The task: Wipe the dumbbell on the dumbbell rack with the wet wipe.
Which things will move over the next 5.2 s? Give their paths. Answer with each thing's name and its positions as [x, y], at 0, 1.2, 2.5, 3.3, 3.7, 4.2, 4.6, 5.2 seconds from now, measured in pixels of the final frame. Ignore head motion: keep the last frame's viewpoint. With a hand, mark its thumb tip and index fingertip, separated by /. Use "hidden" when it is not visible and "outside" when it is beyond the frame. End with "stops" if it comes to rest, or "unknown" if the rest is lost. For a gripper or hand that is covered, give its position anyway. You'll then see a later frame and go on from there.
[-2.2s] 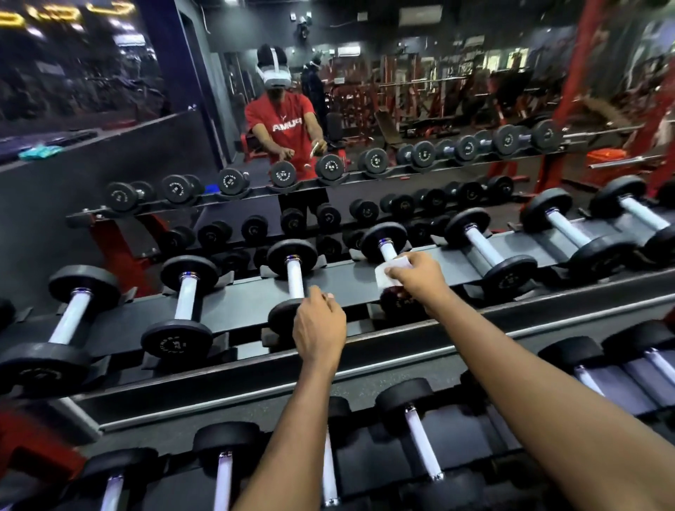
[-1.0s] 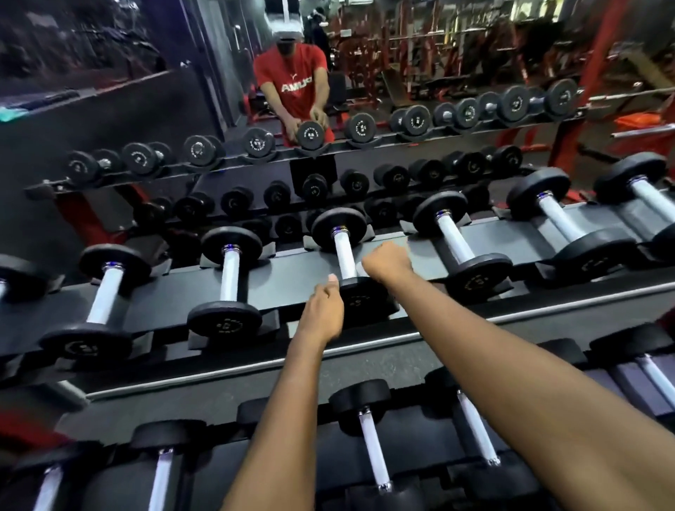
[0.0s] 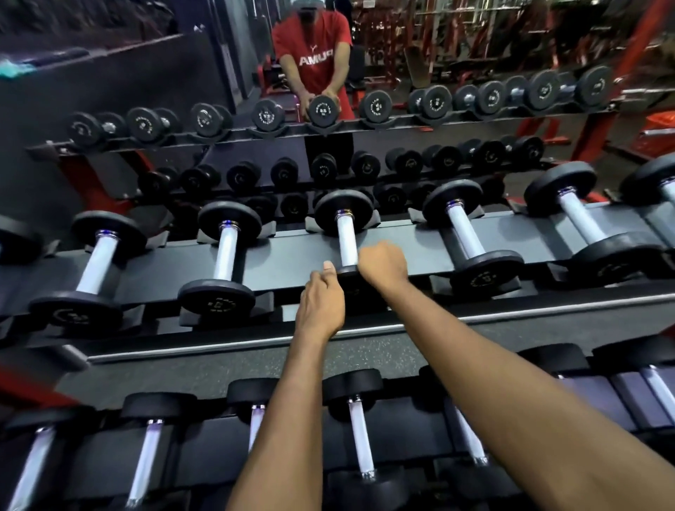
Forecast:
white wet wipe: hidden hidden hidden [362, 249] [344, 260] [347, 260] [347, 260] [355, 236]
right hand: [372, 251]/[368, 259] [364, 254]/[363, 259] [345, 255]/[342, 272] [363, 249]/[363, 268] [340, 252]/[351, 256] [341, 252]/[354, 261] [340, 249]/[352, 264] [359, 232]/[371, 258]

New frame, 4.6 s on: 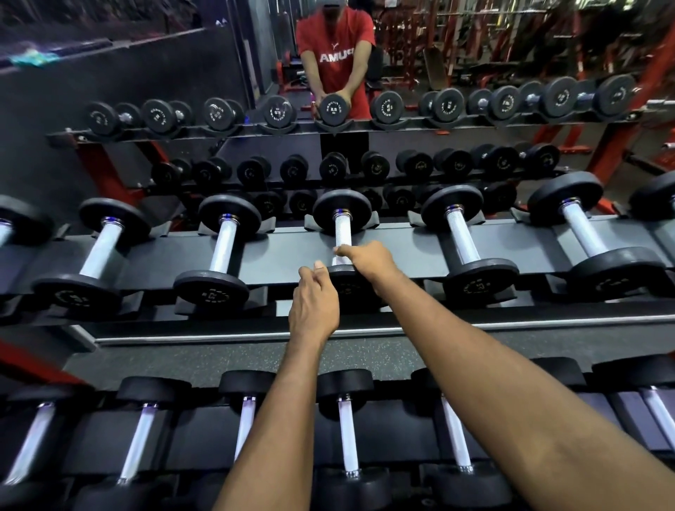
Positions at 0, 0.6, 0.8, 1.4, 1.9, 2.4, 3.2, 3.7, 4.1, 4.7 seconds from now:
white wet wipe: [341, 259] [349, 236] [351, 240] [348, 240] [341, 253] [342, 256] [335, 258] [332, 259] [334, 255] [338, 231]
right hand: [334, 248]/[346, 263] [353, 232]/[363, 259] [355, 235]/[363, 259] [353, 235]/[364, 257] [353, 249]/[332, 248] [346, 258]/[327, 256] [339, 258]/[331, 263] [337, 258]/[331, 264] [340, 248]/[328, 250] [357, 239]/[340, 231]

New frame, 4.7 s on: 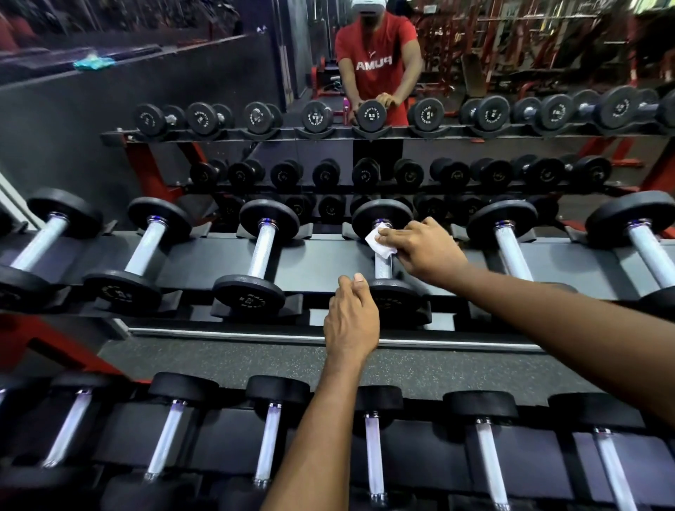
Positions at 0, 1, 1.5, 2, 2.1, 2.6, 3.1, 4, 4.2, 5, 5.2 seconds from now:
white wet wipe: [380, 242] [371, 241] [377, 234] [378, 233] [379, 232] [383, 229] [415, 241] hidden hidden [396, 237] [398, 239]
right hand: [399, 252]/[382, 242] [383, 235]/[374, 239] [393, 236]/[373, 223] [395, 239]/[376, 220] [398, 240]/[378, 222] [399, 239]/[386, 239] [419, 230]/[416, 241] [387, 212]/[395, 226] [392, 209]/[387, 235] [409, 199]/[399, 227] [403, 204]/[400, 227]

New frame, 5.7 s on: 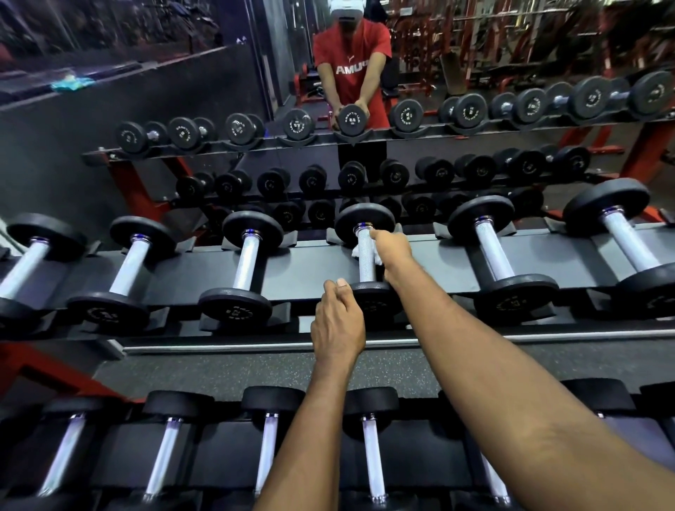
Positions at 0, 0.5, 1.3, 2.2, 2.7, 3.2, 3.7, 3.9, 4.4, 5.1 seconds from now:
white wet wipe: [369, 251] [369, 255] [368, 258] [363, 267] [359, 273] [380, 260] [384, 264] [400, 261] [474, 271] [540, 263]
left hand: [342, 280]/[345, 296] [342, 280]/[345, 296] [343, 280]/[346, 295] [341, 282]/[345, 297] [342, 281]/[346, 295] [342, 279]/[346, 293] [343, 280]/[343, 292] [340, 280]/[333, 295] [402, 270]/[394, 283] [504, 266]/[478, 281]
right hand: [368, 236]/[379, 236] [365, 235]/[372, 247] [359, 247]/[369, 257] [361, 255]/[376, 275] [357, 266]/[371, 277] [358, 266]/[371, 270] [380, 263]/[388, 271] [401, 260]/[404, 255] [484, 262]/[477, 261] [555, 257]/[543, 256]

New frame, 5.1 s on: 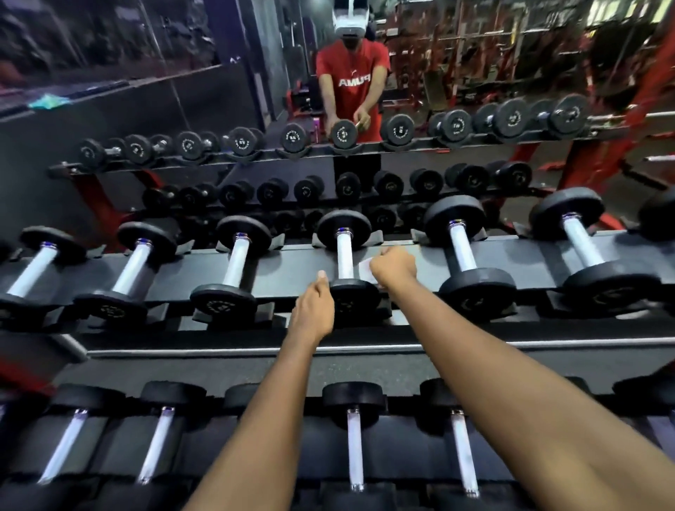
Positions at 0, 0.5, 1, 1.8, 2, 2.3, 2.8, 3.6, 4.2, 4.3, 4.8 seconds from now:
white wet wipe: [367, 270] hidden hidden [357, 277] [352, 277] [345, 277] [333, 277] [332, 271] [332, 267] [332, 264] hidden
left hand: [321, 272]/[320, 285] [311, 280]/[316, 298] [310, 278]/[316, 297] [317, 276]/[322, 286] stops
right hand: [378, 265]/[371, 263] [362, 270]/[367, 274] [355, 269]/[356, 277] [367, 269]/[363, 279] [359, 272]/[357, 280] [363, 267]/[357, 270] [341, 271]/[336, 281] [342, 265]/[331, 274] [342, 265]/[333, 271] [341, 264]/[333, 269] [347, 260]/[354, 279]

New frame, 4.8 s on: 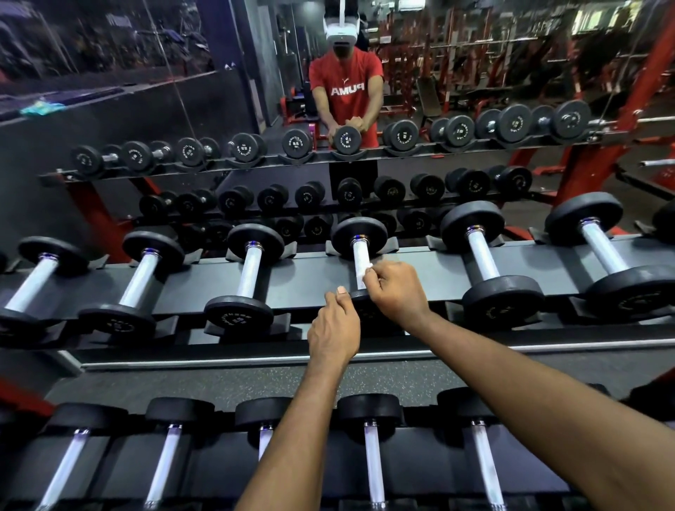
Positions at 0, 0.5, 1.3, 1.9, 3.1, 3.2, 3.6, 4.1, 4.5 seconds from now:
white wet wipe: hidden hidden [360, 286] [365, 283] [366, 264] [364, 248] [354, 249] [357, 251] [363, 253]
right hand: [370, 269]/[376, 289] [373, 274]/[372, 283] [357, 283]/[363, 291] [346, 279]/[360, 283] [371, 260]/[366, 273] [364, 266]/[358, 249] [360, 267]/[349, 255] [351, 271]/[352, 276] [366, 263]/[363, 261]

